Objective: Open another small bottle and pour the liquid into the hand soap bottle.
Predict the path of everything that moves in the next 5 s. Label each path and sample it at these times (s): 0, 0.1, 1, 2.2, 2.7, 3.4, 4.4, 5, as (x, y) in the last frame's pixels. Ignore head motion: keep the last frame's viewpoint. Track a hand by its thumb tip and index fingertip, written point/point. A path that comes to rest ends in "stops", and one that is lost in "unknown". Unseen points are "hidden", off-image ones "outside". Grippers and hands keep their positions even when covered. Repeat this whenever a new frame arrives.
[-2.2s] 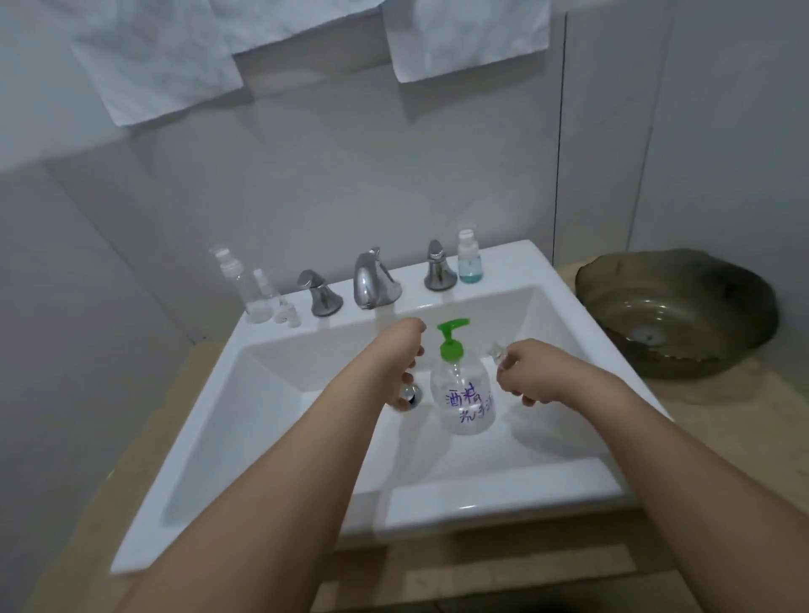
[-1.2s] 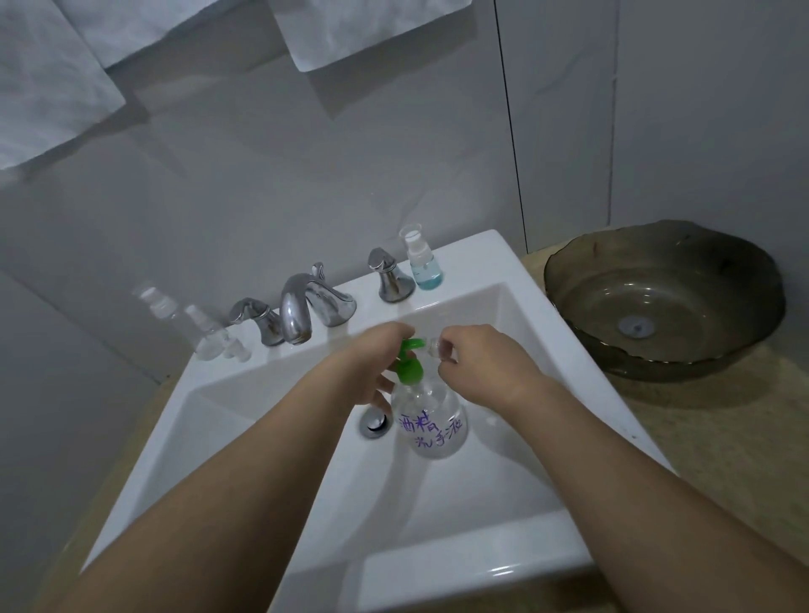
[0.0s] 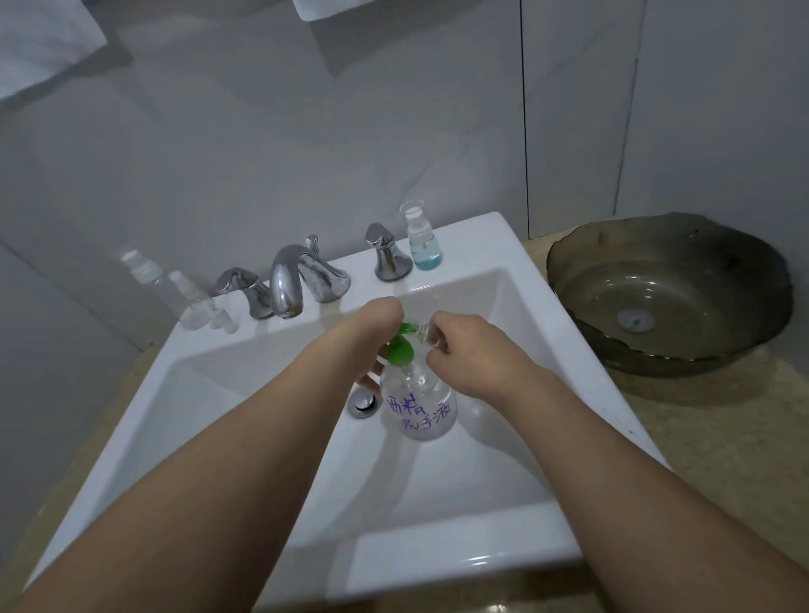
left hand: (393, 326)/(405, 347) (404, 311)/(402, 342) (396, 324)/(399, 357) (396, 319)/(400, 365) (392, 339)/(403, 362) (391, 340)/(402, 362) (385, 340)/(400, 360) (394, 327)/(400, 356)

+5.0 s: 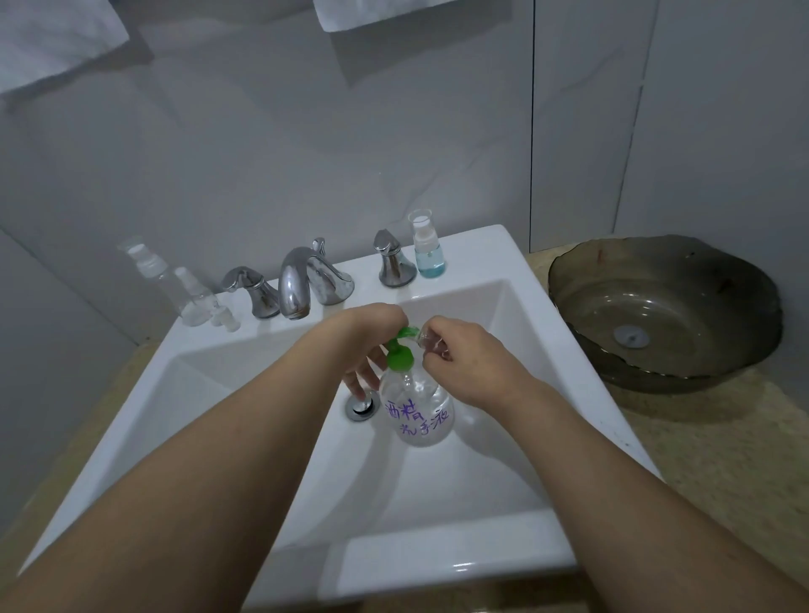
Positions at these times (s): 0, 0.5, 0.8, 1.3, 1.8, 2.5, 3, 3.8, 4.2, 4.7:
left hand: (397, 332)/(401, 362) (393, 344)/(402, 365) (398, 330)/(400, 358) (390, 340)/(399, 360) (403, 313)/(400, 357) (401, 311)/(403, 352) (396, 337)/(408, 358) (395, 335)/(408, 356) (397, 336)/(405, 354) (409, 315)/(408, 347)

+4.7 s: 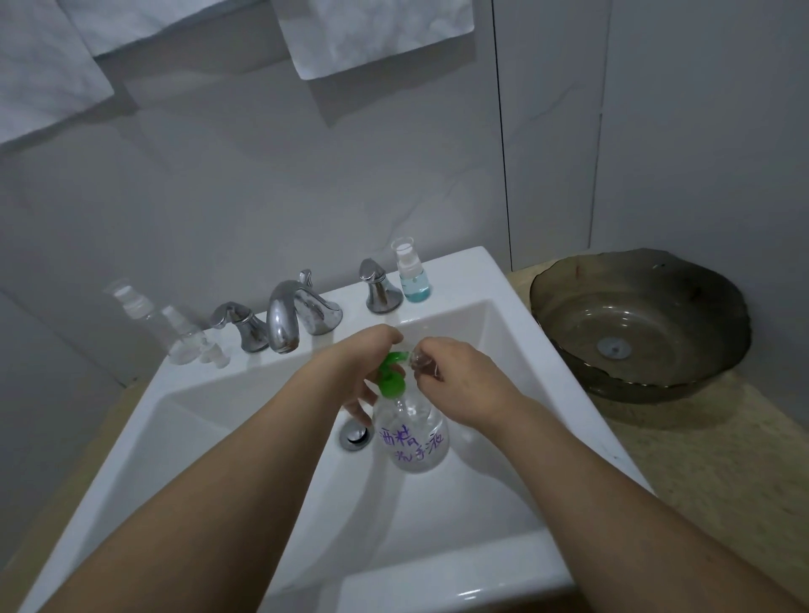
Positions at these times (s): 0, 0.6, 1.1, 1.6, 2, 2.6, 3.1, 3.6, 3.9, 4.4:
small clear spray bottle: (422, 361) (424, 368) (424, 365) (426, 369) (426, 364) (445, 359) (428, 381) (301, 401) (287, 380) (272, 383)
left hand: (398, 341)/(399, 371) (393, 348)/(400, 373) (392, 344)/(398, 373) (385, 362)/(405, 373) (390, 335)/(405, 374) (363, 340)/(390, 377) (310, 375)/(338, 417) (211, 407)/(230, 415) (186, 376)/(202, 374) (219, 351)/(205, 354)
right hand: (420, 368)/(411, 362) (422, 375)/(412, 367) (421, 370)/(414, 364) (424, 375)/(416, 369) (419, 372)/(415, 367) (426, 361)/(433, 362) (398, 380)/(410, 385) (281, 411)/(284, 413) (269, 399)/(264, 391) (262, 402)/(255, 398)

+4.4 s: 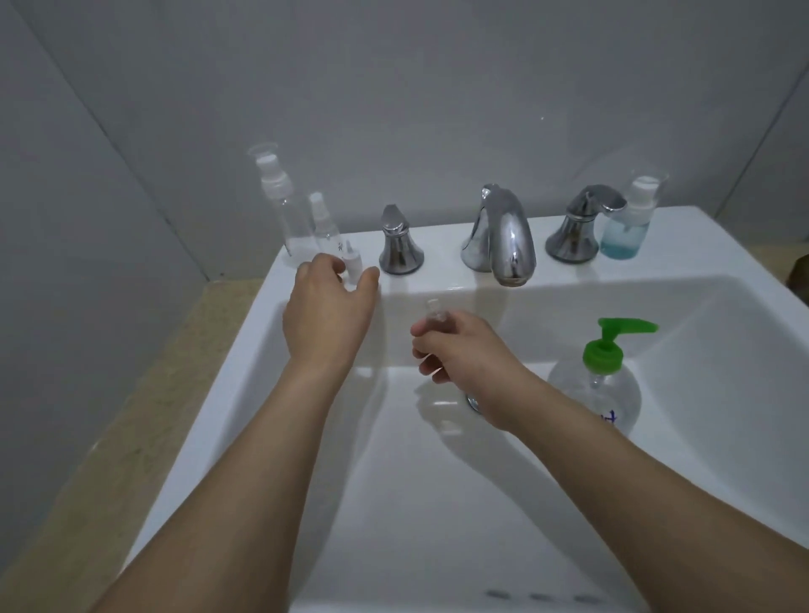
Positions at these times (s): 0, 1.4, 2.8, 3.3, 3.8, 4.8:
small clear spray bottle: (437, 319) (442, 327) (438, 339) stops
white spray cap: (353, 267) (393, 317) (415, 326) (417, 325) (418, 325) (410, 322)
left hand: (369, 264)/(342, 264) (388, 322)/(381, 313) (416, 297)/(383, 341) (414, 306)/(408, 320) (414, 313)/(414, 311) (420, 321)/(421, 317)
right hand: (420, 339)/(413, 332) (441, 341)/(436, 348) (439, 347)/(429, 349) (436, 345)/(424, 345) stops

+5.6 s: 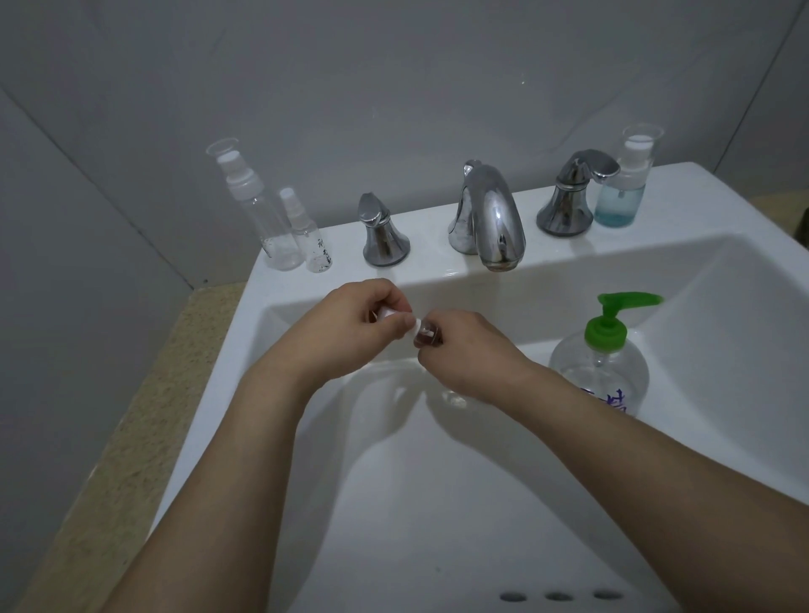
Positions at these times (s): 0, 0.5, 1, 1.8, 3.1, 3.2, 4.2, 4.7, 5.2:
small clear spray bottle: (429, 332) (428, 334) (433, 345) outside (569, 194) (558, 200) (526, 200) stops
white spray cap: (398, 317) (400, 317) (392, 322) (776, 87) (546, 161) (538, 170) (527, 167) stops
small clear spray bottle with dark markings: (312, 249) (312, 249) (312, 249) hidden hidden hidden hidden (289, 237) (368, 285)
white spray cap: (293, 205) (293, 205) (293, 205) (293, 205) (293, 205) (293, 205) hidden hidden (338, 263)
left hand: (415, 316)/(412, 319) (412, 319)/(413, 317) (401, 321)/(407, 313) (799, 90)/(798, 72) (543, 147)/(549, 141) (535, 154)/(543, 149) (363, 139)/(351, 96) (311, 211)/(286, 152) (322, 236)/(346, 229)
right hand: (429, 343)/(416, 344) (416, 344)/(429, 352) (421, 364)/(422, 343) (716, 298)/(759, 229) (622, 265)/(625, 230) (605, 277)/(610, 240) (513, 365)/(503, 326) (389, 334)/(390, 302) (395, 329)/(403, 283)

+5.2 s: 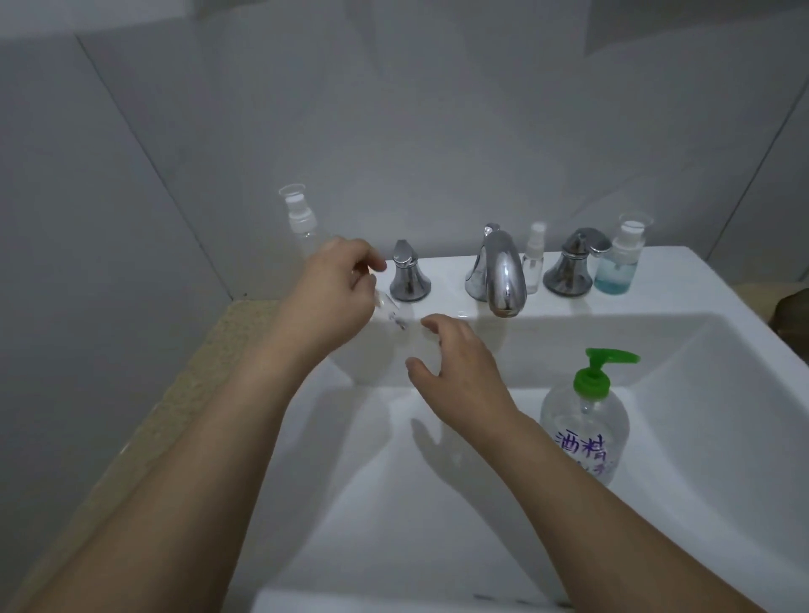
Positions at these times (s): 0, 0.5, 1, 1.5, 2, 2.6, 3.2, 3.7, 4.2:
small clear spray bottle with dark markings: (393, 315) (424, 378) (416, 381) (423, 379) (426, 378) (430, 369) (421, 372) stops
white spray cap: (370, 293) (400, 363) (397, 376) (404, 375) (403, 370) (391, 329) (361, 296) (362, 302) (370, 287)
left hand: (361, 270)/(381, 267) (400, 375)/(412, 358) (407, 354)/(394, 373) (414, 357)/(396, 380) (411, 358)/(410, 339) (390, 315)/(382, 349) (367, 303)/(363, 306) (369, 311)/(368, 316) (378, 290)/(375, 299)
right hand: (410, 356)/(422, 317) (420, 392)/(423, 383) (415, 393)/(420, 389) (423, 390)/(423, 381) (425, 387)/(425, 378) (441, 380)/(438, 371) (426, 389)/(427, 374) (421, 392)/(424, 379) (429, 391)/(427, 378)

